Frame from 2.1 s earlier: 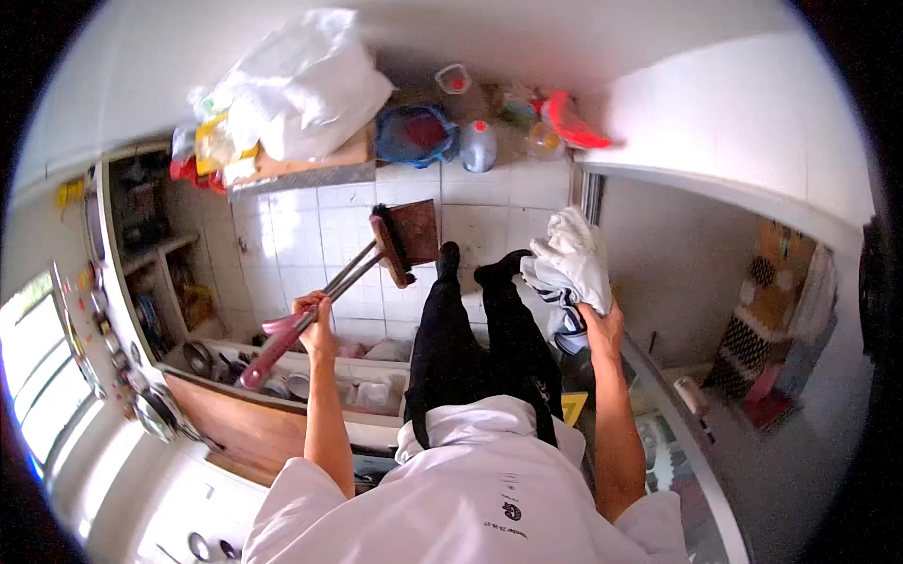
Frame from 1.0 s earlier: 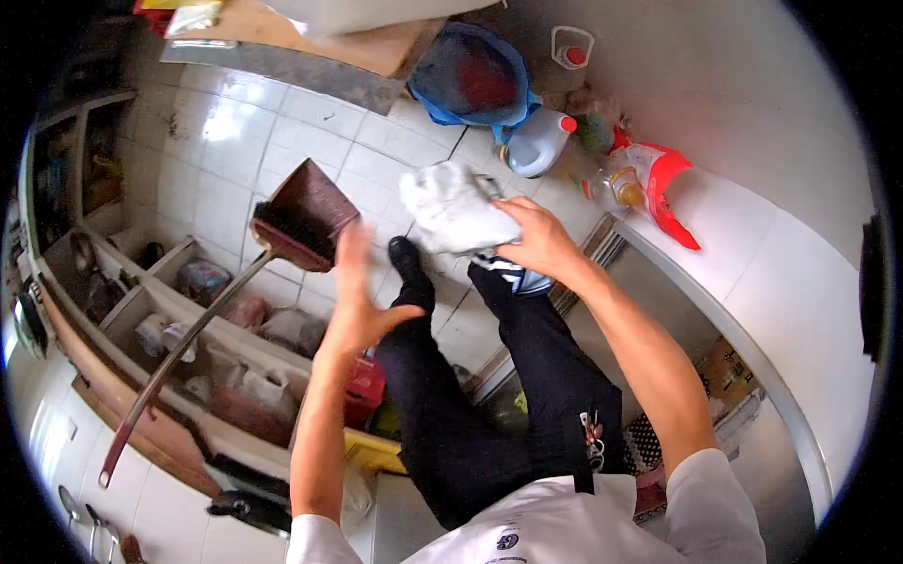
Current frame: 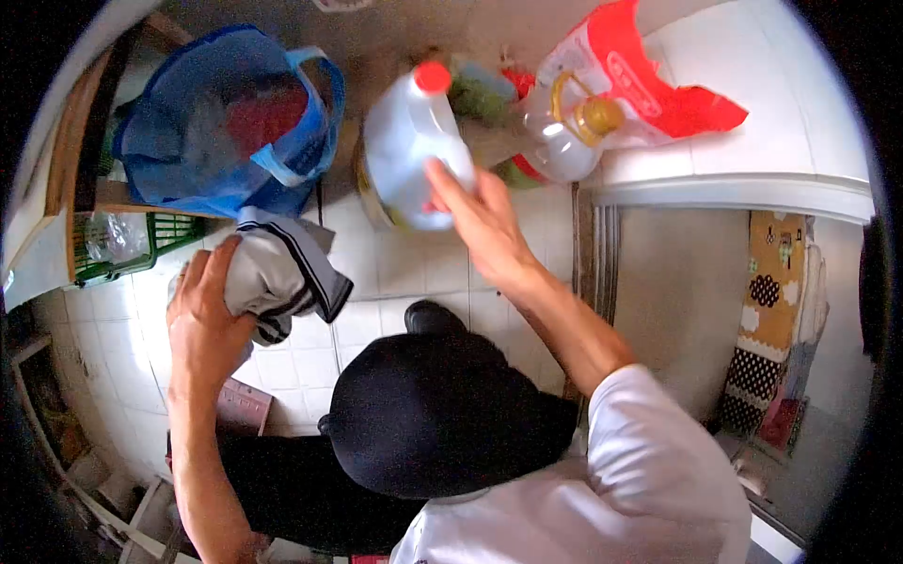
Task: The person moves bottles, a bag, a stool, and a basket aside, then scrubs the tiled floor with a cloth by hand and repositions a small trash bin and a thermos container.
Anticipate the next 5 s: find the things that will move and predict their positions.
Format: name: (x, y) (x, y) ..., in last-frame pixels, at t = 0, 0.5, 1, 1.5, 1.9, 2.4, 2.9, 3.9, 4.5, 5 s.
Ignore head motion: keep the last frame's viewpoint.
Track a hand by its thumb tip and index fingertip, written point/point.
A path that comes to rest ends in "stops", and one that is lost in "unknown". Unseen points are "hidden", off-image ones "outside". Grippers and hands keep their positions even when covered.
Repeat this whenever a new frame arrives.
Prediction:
grey-white cloth with dark stripes: (275, 275) (235, 328) (240, 345) (231, 371) (228, 366) (202, 385) (217, 408) (228, 418) (212, 424) (234, 415)
white jug with yellow-black label: (409, 152) (565, 261) (585, 233) (569, 230) stops
blue tote bag: (226, 127) (226, 127) (226, 127) (226, 127) (177, 160) (239, 140) (114, 356) (110, 371) (124, 339) (124, 339)
left hand: (238, 313)/(234, 239) (220, 354)/(210, 293) (232, 366)/(220, 305) (238, 389)/(218, 333) (241, 381)/(225, 327) (223, 385)/(211, 348) (289, 445)/(287, 408) (300, 467)/(298, 430) (249, 430)/(245, 398) (231, 447)/(210, 393)
right hand: (426, 165)/(416, 175) (606, 273)/(603, 271) (629, 272)/(631, 270) (338, 87)/(345, 51) (98, 121)/(118, 100) (152, 91)/(162, 86) unknown

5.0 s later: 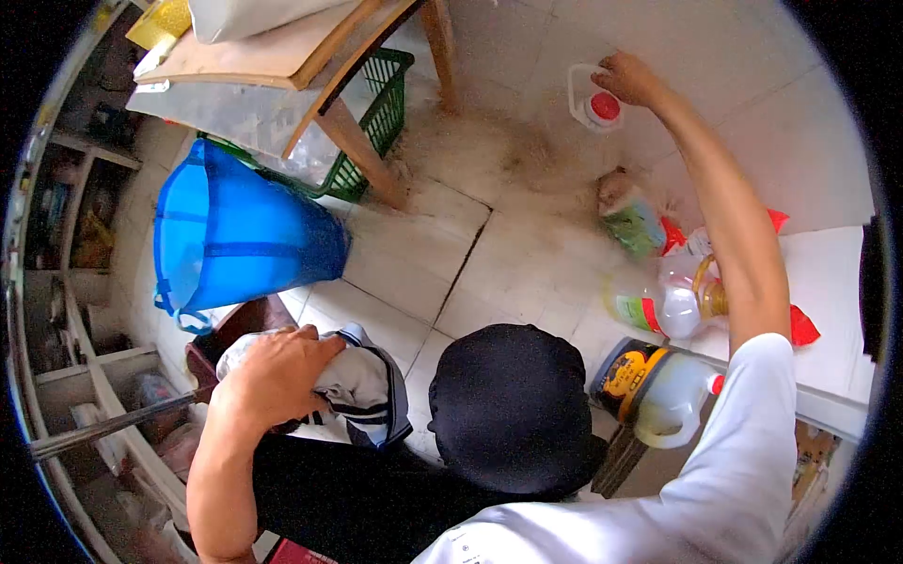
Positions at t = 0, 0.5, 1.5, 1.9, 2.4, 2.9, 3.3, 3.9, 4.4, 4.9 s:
grey-white cloth with dark stripes: (343, 381) (369, 347) (439, 256) (483, 199) (455, 146) (458, 187) (492, 230) (476, 206) (488, 220) (486, 252)
large clear bottle with red cap: (576, 127) (567, 179) (612, 389) (577, 355) stops
small white plastic bag: hidden hidden hidden (427, 86) (427, 86) (423, 89) (457, 159) (304, 217) (130, 200) (130, 124)
left hand: (319, 403)/(332, 350) (331, 368)/(360, 310) (412, 260)/(440, 212) (485, 188)/(483, 146) (442, 128)/(440, 95) (432, 112)/(424, 102) (439, 153)/(432, 147) (269, 224)/(275, 205) (111, 221)/(110, 222) (149, 132)/(148, 131)
right hand: (597, 72)/(600, 67) (592, 105)/(597, 118) (672, 387)/(649, 339) (505, 194)/(492, 135) (453, 156)/(465, 122) (472, 203)/(456, 181) (522, 231)/(503, 210) (474, 194)/(478, 152) (483, 196)/(494, 163) (504, 214)/(510, 184)

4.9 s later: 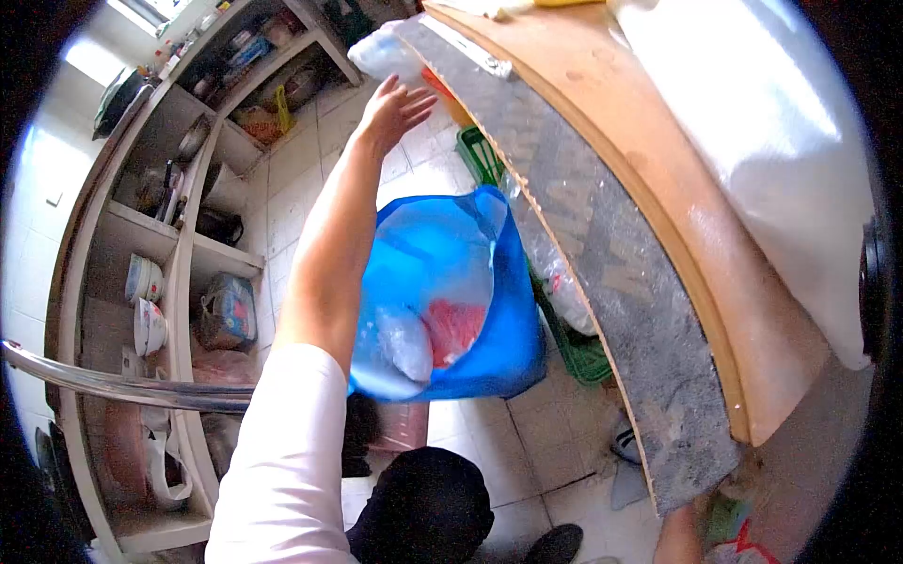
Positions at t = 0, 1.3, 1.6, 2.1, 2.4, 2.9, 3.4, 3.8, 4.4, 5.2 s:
grey-white cloth with dark stripes: (626, 458) (666, 381) (664, 397) (663, 388) (662, 390) (667, 392) (659, 386) (665, 387) (678, 376) (685, 232)
green plastic basket: (553, 289) (553, 289) (650, 279) (641, 268) (640, 265) (635, 268) (637, 266) (640, 268) (649, 282) (603, 276)
left hand: (405, 83)/(402, 77) (604, 398)/(637, 364) (591, 364)/(602, 346) (598, 361)/(605, 343) (600, 358)/(610, 345) (602, 354)/(609, 343) (592, 359)/(605, 343) (594, 366)/(606, 350) (576, 371)/(589, 344) (516, 389)/(544, 352)
right hand: (665, 441)/(689, 418) (662, 355)/(666, 326) (653, 375)/(647, 346) (660, 367)/(666, 335) (660, 372)/(673, 343) (670, 366)/(688, 340) (649, 368)/(643, 346) (622, 352)/(620, 339) (696, 343)/(706, 332) (639, 199)/(656, 170)

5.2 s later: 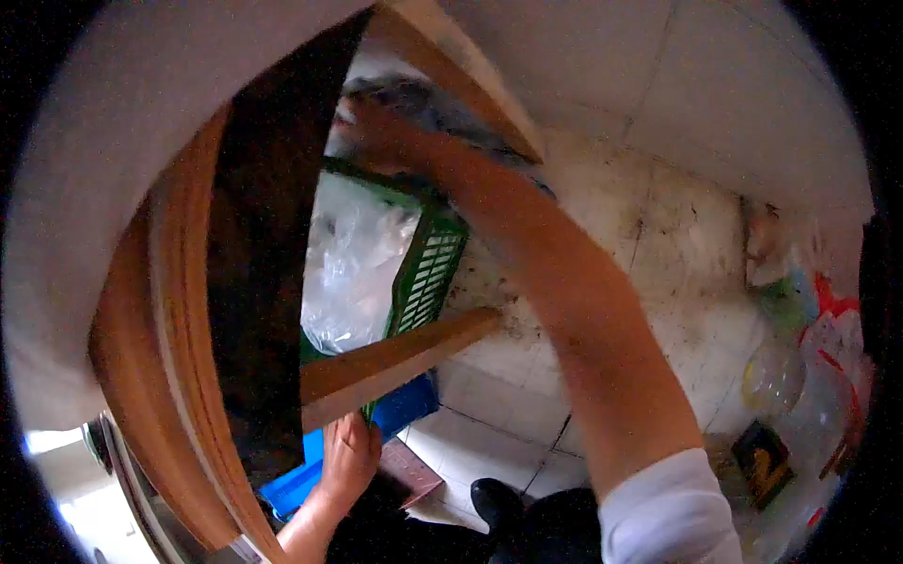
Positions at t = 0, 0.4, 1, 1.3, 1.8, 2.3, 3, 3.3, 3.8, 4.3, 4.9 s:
grey-white cloth with dark stripes: (423, 120) (453, 158) (548, 309) (473, 178) (501, 189) (507, 218) (492, 191) (486, 207) (510, 222) (628, 344) (606, 225)
green plastic basket: (378, 261) (378, 263) (400, 266) (384, 265) (383, 264) (385, 264) (379, 261) (385, 262) (389, 265) (391, 267) (387, 260)
right hand: (351, 158)/(327, 126) (418, 133)/(419, 128) (558, 289)/(554, 257) (432, 155)/(411, 131) (452, 172)/(457, 150) (449, 183)/(447, 162) (454, 137)/(447, 111) (460, 150)/(457, 128) (453, 176)/(446, 166) (641, 304)/(612, 276) (585, 155)/(592, 148)

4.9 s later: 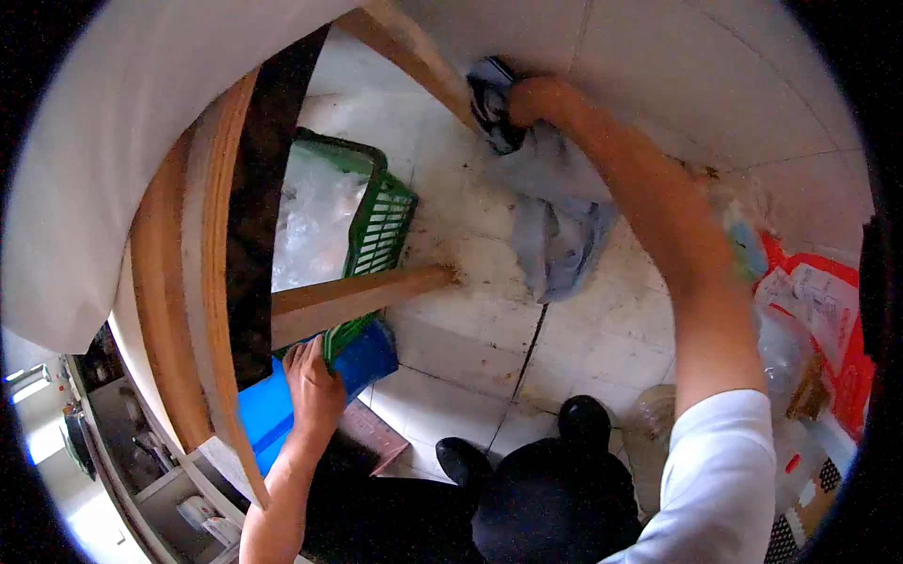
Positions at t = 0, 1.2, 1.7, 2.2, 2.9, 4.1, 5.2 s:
grey-white cloth with dark stripes: (543, 183) (524, 188) (568, 267) (576, 246) (598, 208) (617, 297) (583, 312)
green plastic basket: (339, 219) (337, 221) (360, 222) (337, 231) (332, 233) (320, 239) (320, 239)
left hand: (329, 373)/(321, 335) (331, 374)/(325, 333) (331, 371)/(323, 331) (331, 370)/(321, 329) (333, 363)/(321, 325) (568, 297)/(599, 264) (554, 313)/(575, 297)
right hand: (521, 120)/(529, 115) (498, 99)/(499, 81) (559, 169)/(557, 152) (561, 220)/(559, 180) (639, 190)/(630, 151) (646, 303)/(656, 299) (626, 310)/(624, 289)

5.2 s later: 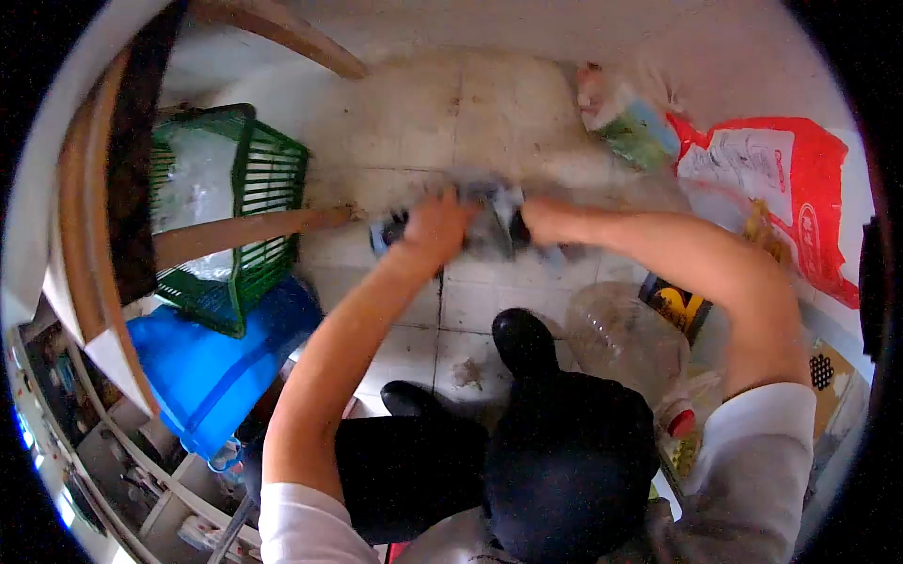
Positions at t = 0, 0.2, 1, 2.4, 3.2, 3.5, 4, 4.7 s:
grey-white cloth with dark stripes: (483, 219) (500, 177) (475, 190) (469, 139) (427, 88) (468, 218) (434, 80) (480, 216)
left hand: (451, 224)/(471, 205) (445, 199)/(466, 166) (442, 192)/(456, 173) (428, 173)/(413, 147) (400, 102)/(403, 79) (432, 207)/(440, 185) (420, 93)/(406, 62) (444, 213)/(449, 193)
right hand: (529, 208)/(524, 190) (546, 179)/(547, 161) (522, 220)/(524, 199) (513, 141)/(488, 103) (457, 97)/(462, 72) (493, 198)/(489, 175) (501, 70)/(505, 49) (503, 200)/(504, 181)

